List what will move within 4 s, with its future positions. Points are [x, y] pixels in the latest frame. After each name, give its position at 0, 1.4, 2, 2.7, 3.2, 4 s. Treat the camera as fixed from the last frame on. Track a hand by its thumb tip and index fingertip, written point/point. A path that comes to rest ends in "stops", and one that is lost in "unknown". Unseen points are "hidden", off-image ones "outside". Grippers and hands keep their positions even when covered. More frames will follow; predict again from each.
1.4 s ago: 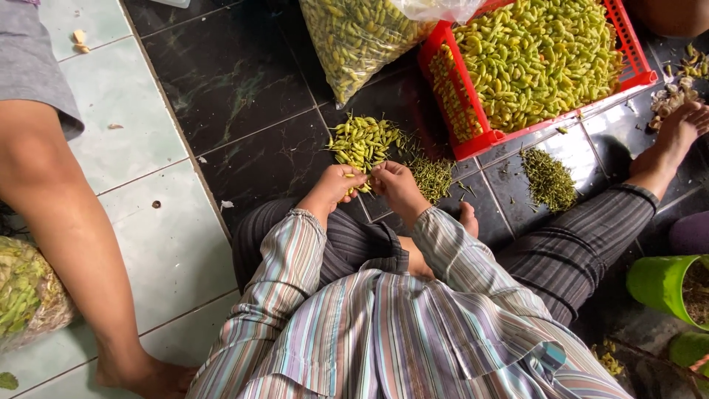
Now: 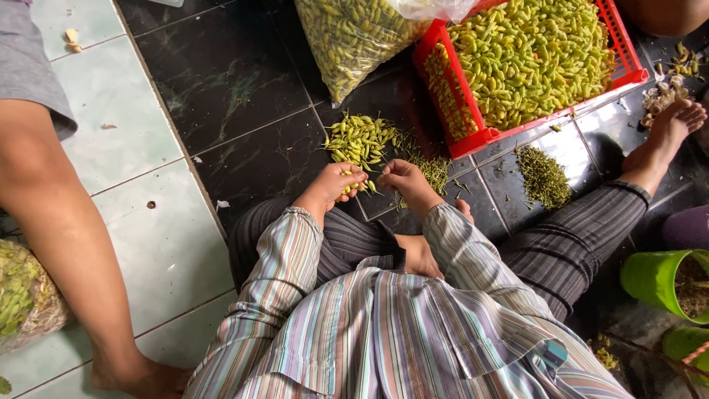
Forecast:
loose pile of green chilies: [358, 140] [358, 140] [358, 140] [358, 140] [364, 160] [376, 149]
handful of green chilies: [350, 183] [347, 199] hidden hidden hidden hidden
left hand: [364, 176]/[363, 175] [359, 189]/[356, 191] [611, 14]/[560, 32] [273, 146]/[278, 147] [288, 123]/[293, 124] [287, 116]/[294, 117]
right hand: [379, 178]/[385, 176] [426, 223]/[436, 208] [436, 241]/[444, 225] [405, 210]/[407, 193] [333, 165]/[334, 138] [341, 173]/[335, 155]

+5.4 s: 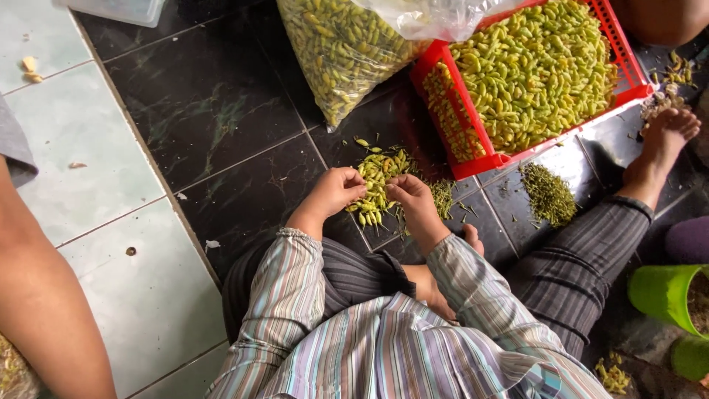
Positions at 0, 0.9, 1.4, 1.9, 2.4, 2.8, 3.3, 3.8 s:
left hand: [364, 191]/[365, 185] [369, 202]/[370, 196] [374, 204]/[373, 199] [363, 172]/[367, 173] [348, 165]/[357, 168] [366, 182]/[365, 178] [368, 179]/[367, 177] [372, 185]/[371, 182]
right hand: [387, 186]/[388, 185] [377, 191]/[379, 198] [380, 191]/[387, 199] [409, 195]/[417, 186] [387, 167]/[390, 164] [381, 179]/[381, 179] [378, 183]/[379, 183] [384, 183]/[388, 185]

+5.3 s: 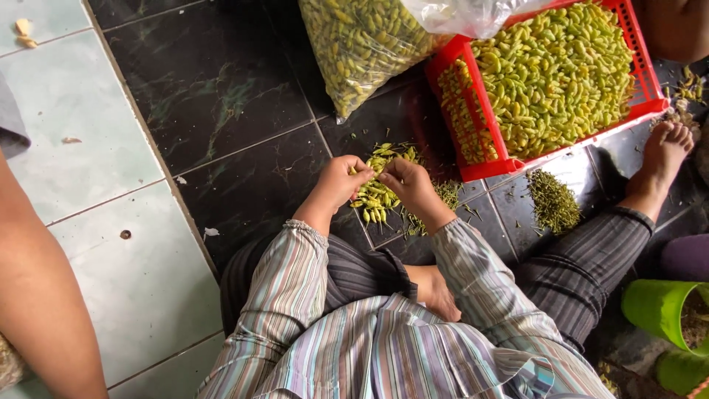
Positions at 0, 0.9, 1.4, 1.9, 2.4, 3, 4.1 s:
right hand: [382, 176]/[384, 179] [377, 170]/[380, 165] [374, 174]/[381, 179] [408, 186]/[408, 180] [382, 185]/[386, 181] [393, 181]/[395, 181] [377, 172]/[381, 176]

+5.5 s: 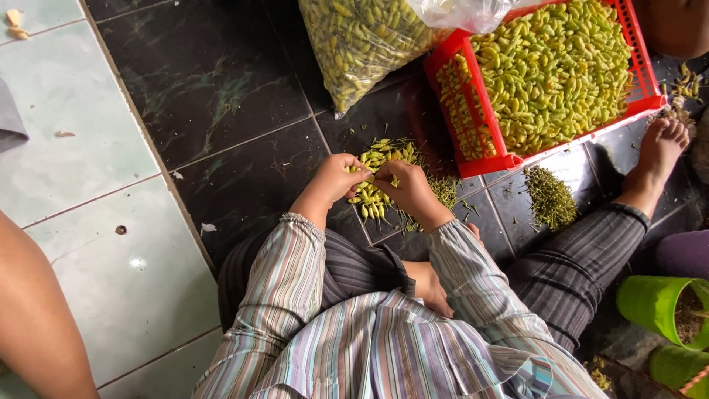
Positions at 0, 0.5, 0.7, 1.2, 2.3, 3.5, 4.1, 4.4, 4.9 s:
left hand: [368, 174]/[364, 172] [368, 158]/[365, 159] [361, 154]/[362, 148] [358, 157]/[361, 152] [359, 149]/[362, 158] [373, 171]/[370, 173] [360, 156]/[360, 157] [356, 150]/[363, 155] [353, 148]/[354, 151]
right hand: [376, 182]/[378, 178] [416, 191]/[419, 175] [395, 151]/[394, 143] [386, 156]/[389, 148] [396, 170]/[399, 160] [384, 171]/[390, 176] [392, 182]/[393, 182] [391, 168]/[386, 163] [386, 172]/[392, 169]

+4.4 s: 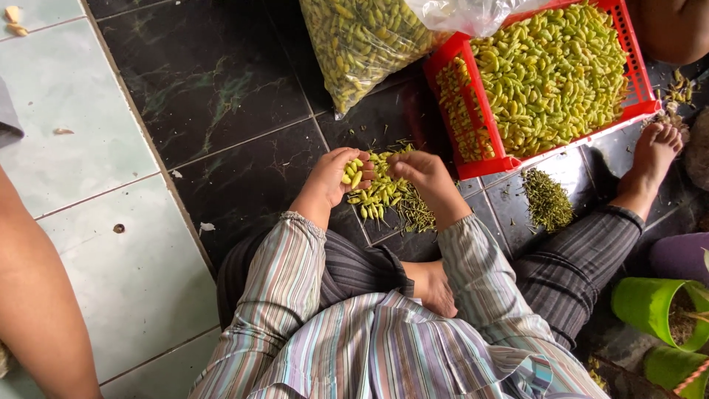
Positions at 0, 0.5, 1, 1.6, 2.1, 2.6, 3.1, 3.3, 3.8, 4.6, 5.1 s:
handful of green chilies: [352, 172] [346, 174] [362, 172] [352, 176] [332, 161] [334, 161] [356, 164] [357, 168] [358, 180] [353, 176] [354, 166]
left hand: [357, 149]/[364, 155] [354, 148]/[355, 151] [379, 181]/[376, 173] [363, 154]/[364, 158] [314, 131]/[337, 142] [334, 134]/[336, 144] [372, 172]/[370, 163] [372, 175]/[371, 165] [374, 168]/[372, 172] [367, 151]/[363, 161] [377, 163]/[370, 166]
right hand: [393, 168]/[387, 162] [386, 172]/[392, 169] [384, 165]/[386, 169] [404, 186]/[405, 180] [374, 168]/[376, 165] [361, 170]/[368, 165] [380, 158]/[382, 158] [378, 157]/[379, 162] [405, 164]/[410, 158] [386, 169]/[387, 160] [381, 166]/[386, 166]

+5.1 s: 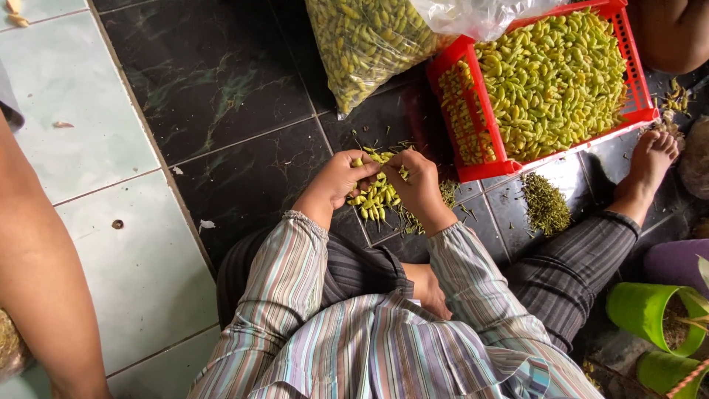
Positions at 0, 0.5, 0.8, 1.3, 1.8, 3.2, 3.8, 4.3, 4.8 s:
handful of green chilies: [358, 167] [356, 171] [352, 171] [381, 181] [388, 216] hidden hidden hidden hidden
left hand: [381, 165]/[374, 168] [365, 154]/[367, 153] [363, 149]/[367, 152] [397, 187]/[405, 172] [406, 223]/[408, 212] [445, 117]/[431, 96] [218, 313]/[156, 314] [238, 269]/[178, 260] [200, 308]/[158, 310]
right hand: [385, 168]/[390, 168] [414, 173]/[419, 166] [398, 160]/[403, 154] [413, 181]/[413, 186] [419, 219]/[421, 227] [416, 232]/[422, 218] [410, 255]/[419, 247] [435, 272]/[447, 244] [418, 253]/[422, 241]

